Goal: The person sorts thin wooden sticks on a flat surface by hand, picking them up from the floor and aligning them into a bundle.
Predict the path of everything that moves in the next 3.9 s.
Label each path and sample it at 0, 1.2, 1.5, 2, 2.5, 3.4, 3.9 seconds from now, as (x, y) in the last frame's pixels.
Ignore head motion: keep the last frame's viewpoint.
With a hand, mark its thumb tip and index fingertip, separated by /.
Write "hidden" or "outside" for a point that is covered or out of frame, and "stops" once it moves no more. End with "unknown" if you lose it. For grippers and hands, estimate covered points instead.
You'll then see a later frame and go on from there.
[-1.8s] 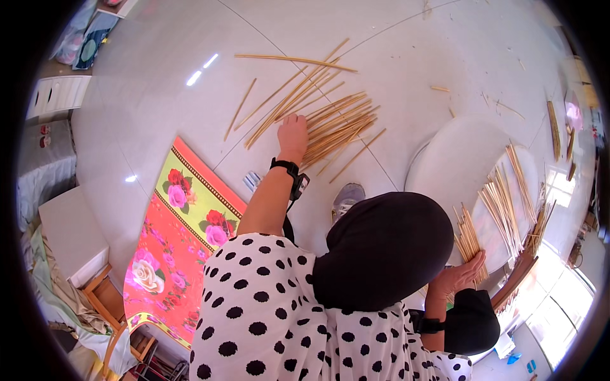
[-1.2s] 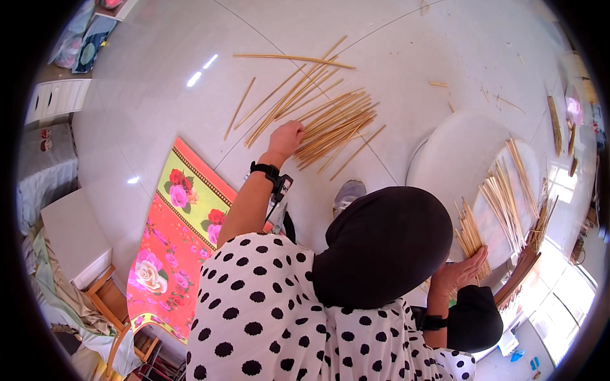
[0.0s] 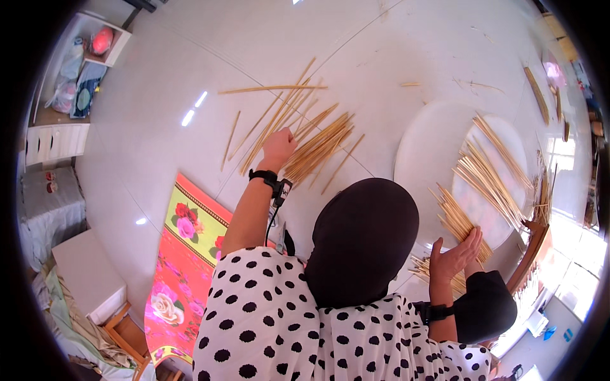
thin wooden stick: (303, 110) (533, 177) (473, 211) (468, 217) (471, 211) (424, 40) (319, 159)
left hand: (290, 142)/(289, 140) (491, 168)/(493, 163) (455, 184)/(457, 183) (450, 191)/(451, 189) (453, 193)/(450, 187) (358, 63)/(353, 60) (295, 190)/(293, 190)
right hand: (445, 239)/(477, 228) (430, 223)/(462, 211) (435, 228)/(459, 214) (438, 229)/(461, 214) (436, 230)/(463, 215) (432, 228)/(466, 215) (444, 232)/(476, 220)

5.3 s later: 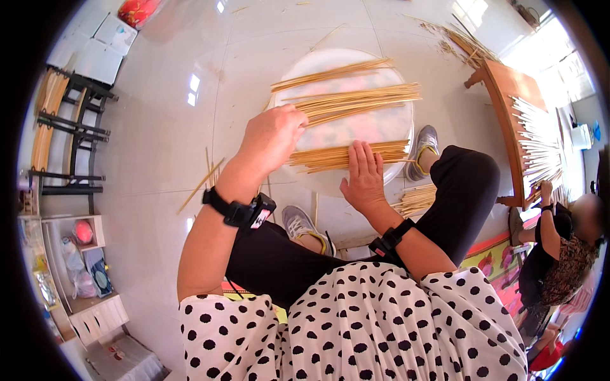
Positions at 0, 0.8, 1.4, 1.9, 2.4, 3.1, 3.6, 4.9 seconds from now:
left hand: (300, 129)/(300, 125) (304, 130)/(305, 126) (336, 164)/(350, 136) (338, 179)/(350, 142) (333, 179)/(346, 148) (331, 176)/(345, 148) (331, 169)/(347, 148) (333, 171)/(348, 147)
right hand: (349, 178)/(352, 146) (351, 178)/(350, 152) (351, 176)/(351, 149) (350, 176)/(350, 149) (352, 176)/(350, 149) (356, 173)/(352, 146) (375, 169)/(373, 141) unknown

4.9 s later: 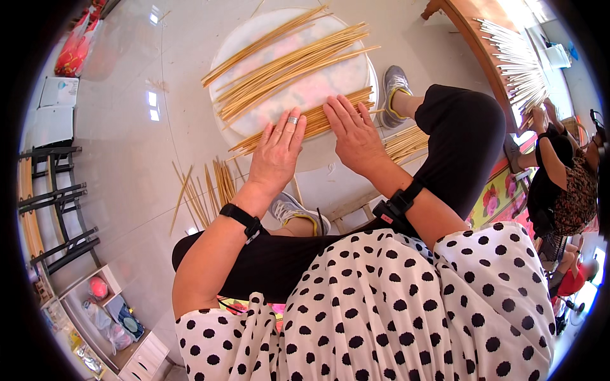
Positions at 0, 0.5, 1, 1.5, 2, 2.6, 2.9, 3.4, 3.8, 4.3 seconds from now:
left hand: (296, 147)/(303, 117) (301, 145)/(306, 116) (302, 143)/(307, 114) (309, 153)/(308, 116) (301, 154)/(306, 116) stops

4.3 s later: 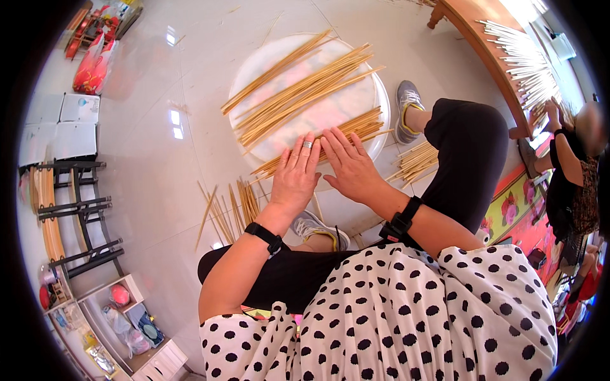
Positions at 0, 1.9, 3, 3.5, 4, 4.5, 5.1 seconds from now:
thin wooden stick: hidden (305, 98) (327, 130) (327, 128) (329, 127) (329, 131) hidden
left hand: (315, 176)/(317, 141) (253, 136)/(252, 136) (275, 149)/(281, 148) (287, 143)/(298, 139) (300, 150)/(312, 138) (303, 150)/(311, 142) (273, 119)/(269, 118)
right hand: (327, 178)/(323, 140) (344, 165)/(331, 140) stops

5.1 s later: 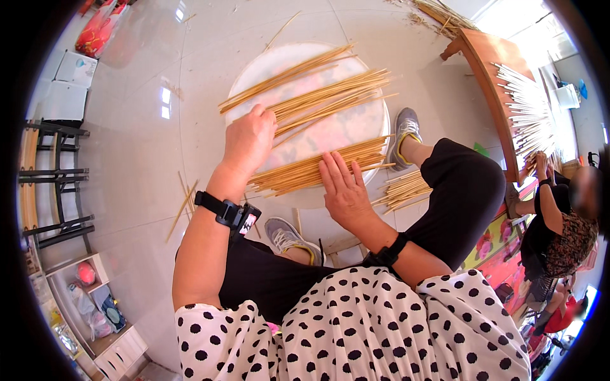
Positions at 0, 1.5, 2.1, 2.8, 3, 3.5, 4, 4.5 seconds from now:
thin wooden stick: (326, 103) (329, 143) (325, 147) (334, 147) (334, 147) (336, 148) hidden hidden
left hand: (272, 127)/(269, 125) (275, 155)/(278, 155) (277, 150)/(284, 148) (295, 156)/(301, 153) (294, 157)/(302, 154) (292, 155)/(301, 156) (272, 135)/(277, 130) (273, 140)/(275, 137)

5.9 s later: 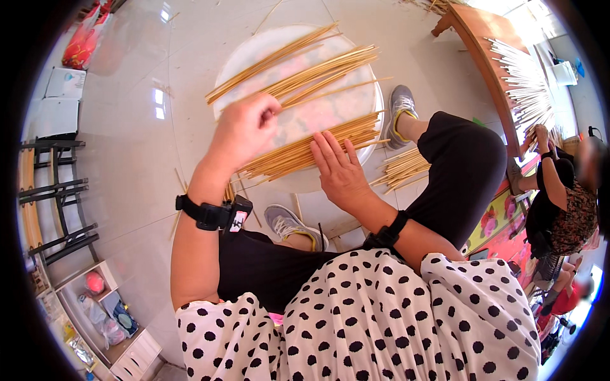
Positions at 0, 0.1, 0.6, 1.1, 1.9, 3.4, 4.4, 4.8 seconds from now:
thin wooden stick: (310, 88) (235, 83) (313, 117) (320, 117) (315, 115) (305, 135) hidden hidden
left hand: (274, 116)/(277, 114) (257, 98)/(259, 92) (300, 128)/(303, 132) (273, 130)/(273, 126) (276, 130)/(276, 131) (299, 165)/(298, 146) (296, 171)/(299, 141) (295, 171)/(299, 144)

